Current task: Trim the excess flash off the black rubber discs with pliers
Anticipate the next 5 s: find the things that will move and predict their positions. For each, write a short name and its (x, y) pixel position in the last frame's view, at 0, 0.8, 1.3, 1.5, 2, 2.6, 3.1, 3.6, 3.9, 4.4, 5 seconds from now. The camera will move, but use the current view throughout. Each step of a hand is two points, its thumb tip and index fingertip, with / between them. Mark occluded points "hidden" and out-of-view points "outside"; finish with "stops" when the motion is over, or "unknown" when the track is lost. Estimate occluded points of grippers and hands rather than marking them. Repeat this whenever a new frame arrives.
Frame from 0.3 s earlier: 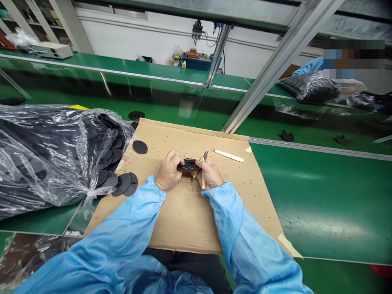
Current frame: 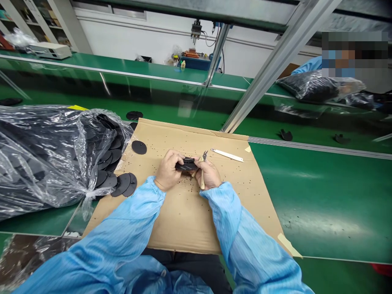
small pliers with cream handles: (203, 167) (205, 166) (198, 165) (195, 167) (201, 163) (188, 106) (208, 112) (213, 108) (211, 112) (208, 161) (199, 157)
black layered rubber disc piece: (187, 165) (173, 151) (181, 155) (179, 155) (182, 154) (171, 131) (164, 116) stops
black layered rubber disc piece: (221, 124) (221, 124) (221, 124) (221, 124) (221, 124) hidden hidden hidden (198, 116) (180, 149) (176, 152)
left hand: (179, 166)/(183, 166) (175, 147)/(175, 150) (181, 152)/(181, 149) (182, 154)/(180, 147) (186, 154)/(185, 150) (186, 157)/(184, 153) (188, 160)/(188, 157) (190, 162)/(191, 159) (187, 154)/(188, 156) (184, 156)/(182, 155) (178, 148)/(177, 146)
right hand: (195, 162)/(193, 159) (197, 158)/(195, 155) (187, 168)/(188, 152) (185, 169)/(186, 153) (189, 163)/(192, 153) (188, 112)/(187, 108) (206, 118)/(211, 114) (210, 116)/(212, 113) (202, 116)/(204, 112) (199, 156)/(205, 153) (194, 162)/(196, 147)

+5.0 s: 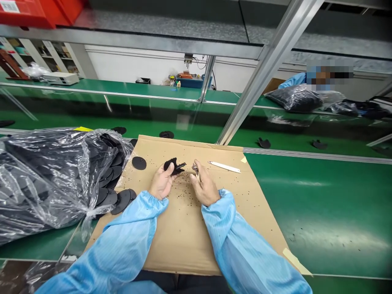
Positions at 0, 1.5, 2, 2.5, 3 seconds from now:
small pliers with cream handles: (196, 171) (197, 174) (191, 176) (189, 178) (188, 179)
black layered rubber disc piece: (174, 167) (176, 169) (179, 168) (179, 172) (181, 174)
left hand: (175, 163)/(174, 161) (176, 163)/(177, 162) (180, 173)/(181, 166) (178, 176)/(183, 167) (178, 179)/(186, 169)
right hand: (192, 176)/(192, 161) (193, 177)/(192, 167) (190, 180)/(190, 169) (190, 183)/(189, 171) (195, 185)/(189, 178)

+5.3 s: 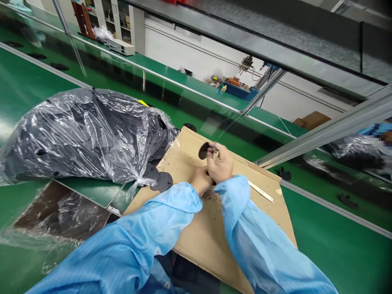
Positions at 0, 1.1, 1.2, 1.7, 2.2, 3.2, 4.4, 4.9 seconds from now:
small pliers with cream handles: (216, 153) (240, 183) (237, 184) (244, 183) (237, 186) (233, 189) (213, 149) (285, 180)
black layered rubber disc piece: hidden (216, 176) (215, 177) (219, 180) (215, 174) (219, 176) (222, 143) (222, 143)
flat black rubber disc: (205, 151) (228, 180) (227, 181) hidden hidden hidden hidden hidden
right hand: (209, 154)/(207, 145) (229, 181)/(228, 179) (227, 182)/(227, 179) (230, 183)/(232, 180) (227, 183)/(225, 178) (228, 183)/(225, 180) (213, 151)/(211, 146) (285, 181)/(285, 179)

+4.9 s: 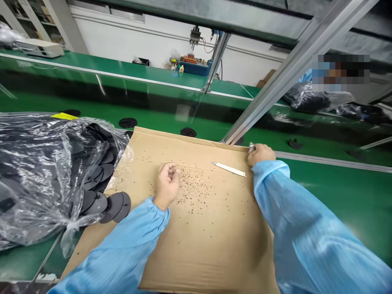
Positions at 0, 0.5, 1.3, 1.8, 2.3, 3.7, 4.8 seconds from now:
small pliers with cream handles: (252, 149) (238, 156) (204, 173) (114, 201) (177, 171) (203, 181) (208, 183)
black layered rubber disc piece: hidden hidden (186, 172) hidden hidden (184, 184) (186, 189)
flat black rubber disc: (113, 207) (113, 207) (113, 207) (135, 190) (161, 172) (190, 180) hidden
right hand: (252, 150)/(252, 147) (237, 138)/(239, 137) (197, 172)/(201, 167) (123, 202)/(118, 204) (167, 174)/(165, 169) (192, 180)/(193, 177) (190, 185)/(197, 178)

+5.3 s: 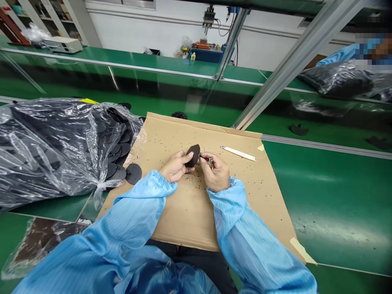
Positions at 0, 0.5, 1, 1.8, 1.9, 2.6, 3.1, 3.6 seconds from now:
small pliers with cream handles: (211, 163) (209, 164) (206, 155) (197, 156) (197, 156) (203, 154) (198, 163) (206, 157)
black layered rubber disc piece: (193, 155) (192, 156) (184, 150) (184, 150) (184, 150) (184, 149) (188, 152) (185, 151)
left hand: (196, 152)/(193, 153) (197, 154)/(195, 152) (189, 146)/(185, 145) (188, 147)/(184, 145) (188, 146)/(184, 144) (188, 147)/(184, 141) (190, 149)/(186, 146) (185, 144)/(186, 144)
right hand: (201, 159)/(199, 156) (202, 159)/(198, 158) (200, 160)/(203, 147) (199, 161)/(197, 150) (199, 161)/(197, 150) (201, 159)/(200, 149) (192, 172)/(191, 153) (202, 162)/(202, 145)

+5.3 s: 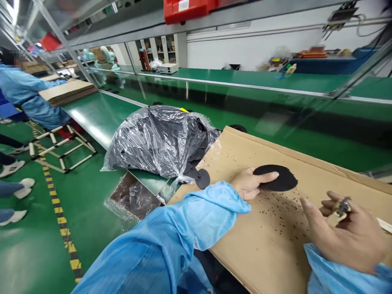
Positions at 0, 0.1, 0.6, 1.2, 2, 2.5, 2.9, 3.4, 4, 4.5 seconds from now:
small pliers with cream handles: (339, 212) (309, 203) (193, 173) (309, 193) (332, 221) (319, 215) (309, 202) (315, 203) (323, 206) (321, 204)
black layered rubber disc piece: (276, 178) (273, 178) (278, 180) (274, 184) (288, 191) (283, 187) (274, 180) (278, 186) (282, 185) (283, 185)
flat black rubber disc: (203, 179) (203, 179) (231, 179) (280, 179) (306, 201) (309, 191) (294, 182) hidden hidden hidden
left hand: (280, 174)/(276, 170) (283, 180)/(276, 170) (278, 178)/(276, 172) (281, 175)/(284, 179) (301, 196)/(298, 194) (300, 193)/(292, 189) (292, 187)/(279, 177) (286, 178)/(283, 176) (297, 190)/(287, 180) (289, 180)/(282, 180)
right hand: (274, 197)/(263, 187) (244, 188)/(236, 177) (200, 178)/(195, 176) (281, 180)/(286, 178) (313, 203)/(317, 202) (304, 203)/(305, 197) (293, 194)/(295, 189) (295, 195)/(293, 193) (301, 197)/(298, 196) (301, 193)/(302, 194)

